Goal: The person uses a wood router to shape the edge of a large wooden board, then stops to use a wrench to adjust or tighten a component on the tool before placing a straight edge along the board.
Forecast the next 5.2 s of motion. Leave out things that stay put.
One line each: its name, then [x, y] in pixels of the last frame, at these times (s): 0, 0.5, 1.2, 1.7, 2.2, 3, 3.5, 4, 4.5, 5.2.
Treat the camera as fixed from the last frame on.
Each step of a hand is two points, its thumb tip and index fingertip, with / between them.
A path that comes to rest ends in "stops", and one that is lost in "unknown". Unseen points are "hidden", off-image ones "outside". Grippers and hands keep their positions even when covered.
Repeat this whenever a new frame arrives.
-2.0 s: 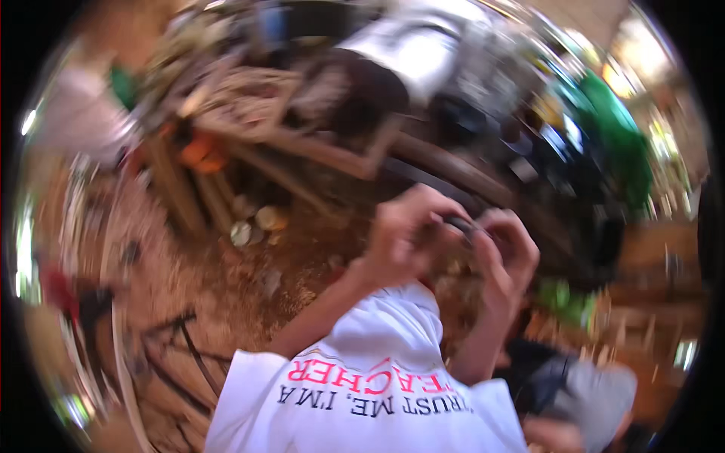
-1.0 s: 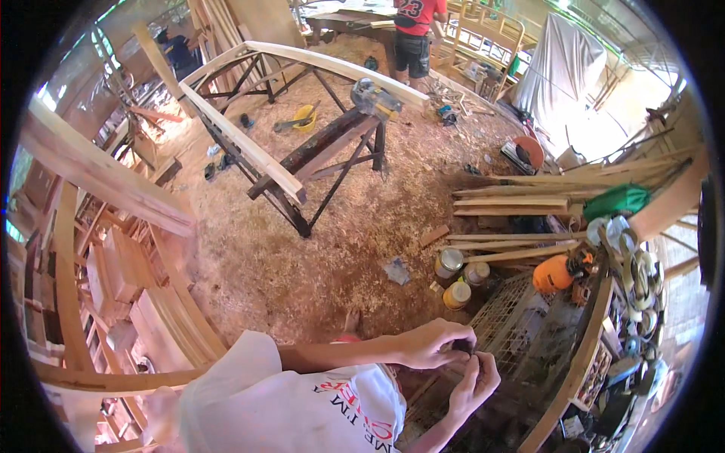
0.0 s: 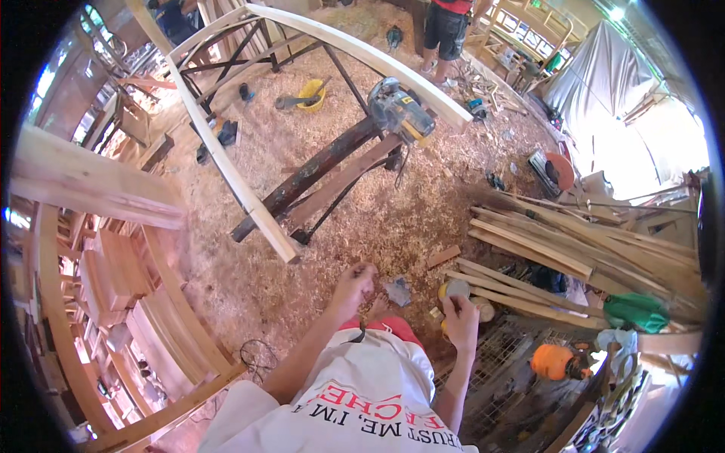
grey wood router with yellow label: [401, 111] [401, 111] [401, 126] [406, 128] [447, 129] [493, 62] [459, 34] [404, 2] outside outside
left hand: [371, 273]/[372, 273] [351, 166]/[355, 176] [351, 136]/[355, 142] [368, 153]/[372, 160] [430, 193]/[411, 199] [475, 78]/[485, 83] [433, 35]/[443, 41] [374, 2]/[382, 5] outside outside
right hand: [446, 301]/[447, 302] [453, 169]/[455, 170] [404, 108]/[417, 109] [399, 114]/[395, 117] [429, 104]/[420, 107] [486, 66]/[483, 67] [463, 41]/[459, 41] [418, 11]/[416, 13] outside outside

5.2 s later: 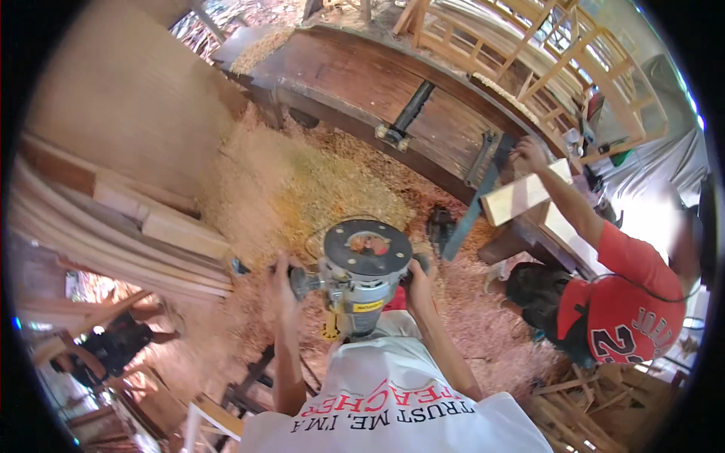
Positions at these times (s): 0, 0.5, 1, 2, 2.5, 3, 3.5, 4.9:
grey wood router with yellow label: [360, 275] [331, 131] [339, 79] [382, 76] [371, 81] [360, 91] [374, 85] [364, 80]
small dark metal router bit: hidden hidden [359, 28] [381, 40] hidden hidden hidden hidden
left hand: [276, 252]/[290, 265] [293, 67]/[292, 83] [374, 31]/[362, 40] [394, 45]/[380, 47] [352, 76]/[348, 70] [369, 64]/[368, 66] [415, 69]/[409, 69] [397, 98]/[406, 96]
right hand: [407, 258]/[405, 256] [379, 147]/[375, 150] [359, 117]/[351, 117] [390, 106]/[392, 97] [349, 103]/[357, 89] [324, 112]/[332, 103] [342, 85]/[352, 76] [342, 71]/[346, 71]

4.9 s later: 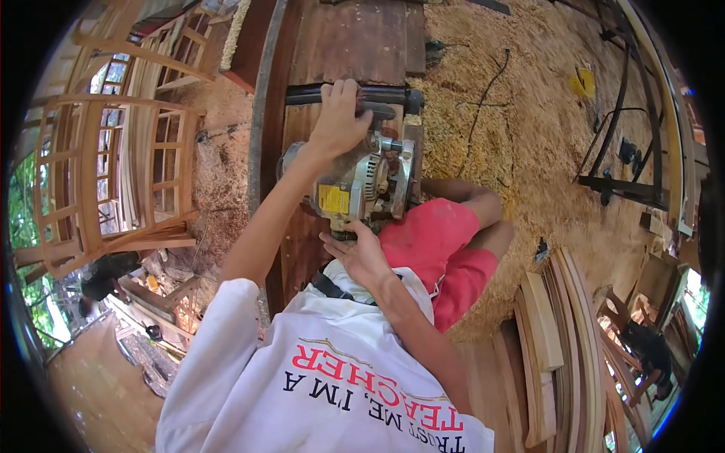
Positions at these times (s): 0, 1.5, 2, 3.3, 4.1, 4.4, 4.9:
grey wood router with yellow label: [351, 178] [357, 159] stops
left hand: [365, 108]/[356, 93] [286, 185]/[297, 190] [275, 190]/[298, 191] [291, 186]/[299, 196] [279, 185]/[299, 198] [294, 189]/[300, 193] [290, 192]/[301, 188]
right hand: [347, 224]/[337, 221] [381, 211]/[371, 215] [382, 212]/[369, 215] stops

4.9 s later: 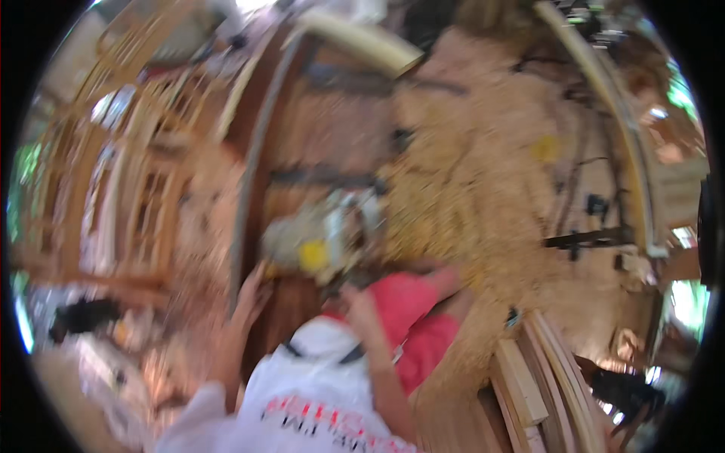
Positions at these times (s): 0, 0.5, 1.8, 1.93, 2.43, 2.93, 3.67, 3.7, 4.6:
grey wood router with yellow label: [321, 238] [311, 236] [313, 223] [315, 223] [323, 212] [321, 213] [317, 226] [317, 226] [309, 236]
left hand: [261, 264]/[272, 261] [254, 268]/[270, 279] [303, 239]/[314, 241] [304, 240]/[316, 242] [321, 237]/[331, 238] [315, 236]/[325, 237] [291, 242]/[301, 241] [290, 242]/[300, 241] [246, 259]/[257, 257]
right hand: [343, 288]/[335, 287] [334, 284]/[325, 287] [316, 265]/[314, 265] [317, 265]/[314, 265] [313, 261]/[308, 258] [311, 260]/[308, 259] [320, 268]/[314, 270] [320, 268]/[314, 270] [332, 280]/[329, 283]

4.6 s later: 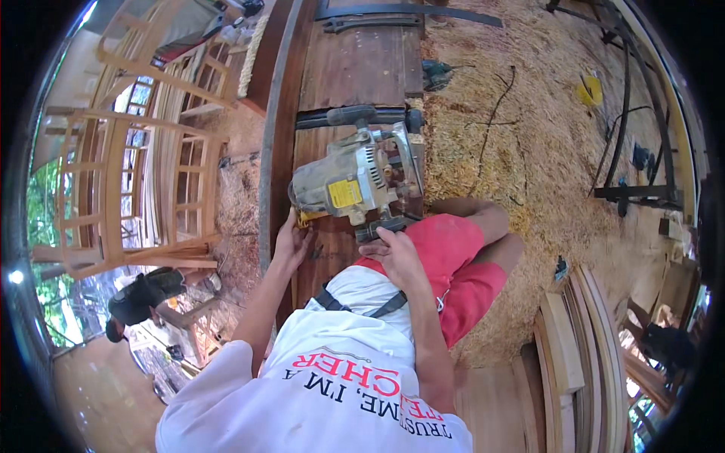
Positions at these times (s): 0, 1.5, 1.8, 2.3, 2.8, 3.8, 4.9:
grey wood router with yellow label: [353, 181] [346, 154] [348, 154] [395, 152] [378, 148] [363, 179] [365, 178]
left hand: [285, 210]/[298, 207] [282, 186]/[291, 183] [279, 186]/[290, 181] [345, 183]/[349, 181] [337, 175]/[342, 175] [290, 209]/[310, 208] [308, 204]/[326, 217]
right hand: [379, 229]/[376, 233] [360, 209]/[354, 209] [362, 209]/[353, 212] [367, 206]/[358, 200] [360, 202]/[355, 197] [391, 228]/[386, 232] [395, 228]/[390, 232]

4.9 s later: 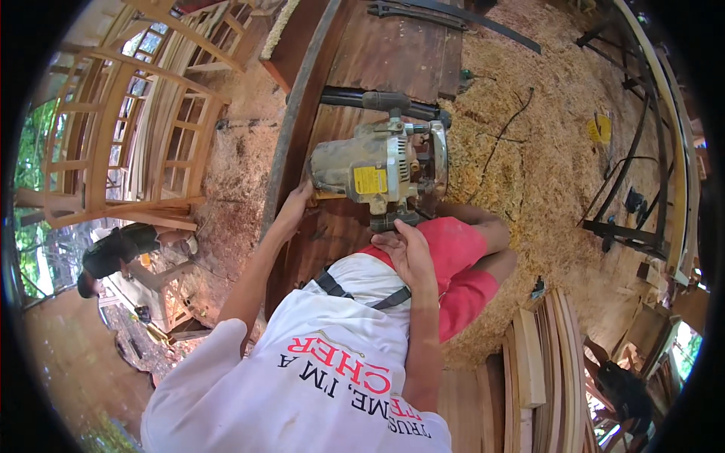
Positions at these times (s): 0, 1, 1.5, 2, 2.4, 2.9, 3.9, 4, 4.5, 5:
grey wood router with yellow label: [378, 166] [370, 160] [361, 161] [364, 159] [364, 160] [371, 165] [375, 169] stops
left hand: [313, 180]/[327, 196] [302, 178]/[305, 188] [287, 173]/[296, 186] [286, 174]/[299, 176] [286, 175]/[301, 174] [303, 179]/[312, 189] [298, 192]/[313, 198] [291, 188]/[310, 193] [308, 191]/[314, 191] [302, 186]/[313, 187]
right hand: [399, 223]/[393, 226] [382, 217]/[378, 222] [378, 213]/[369, 218] [375, 212]/[366, 216] [373, 213]/[366, 216] [386, 220]/[374, 221] [395, 225]/[388, 229] stops

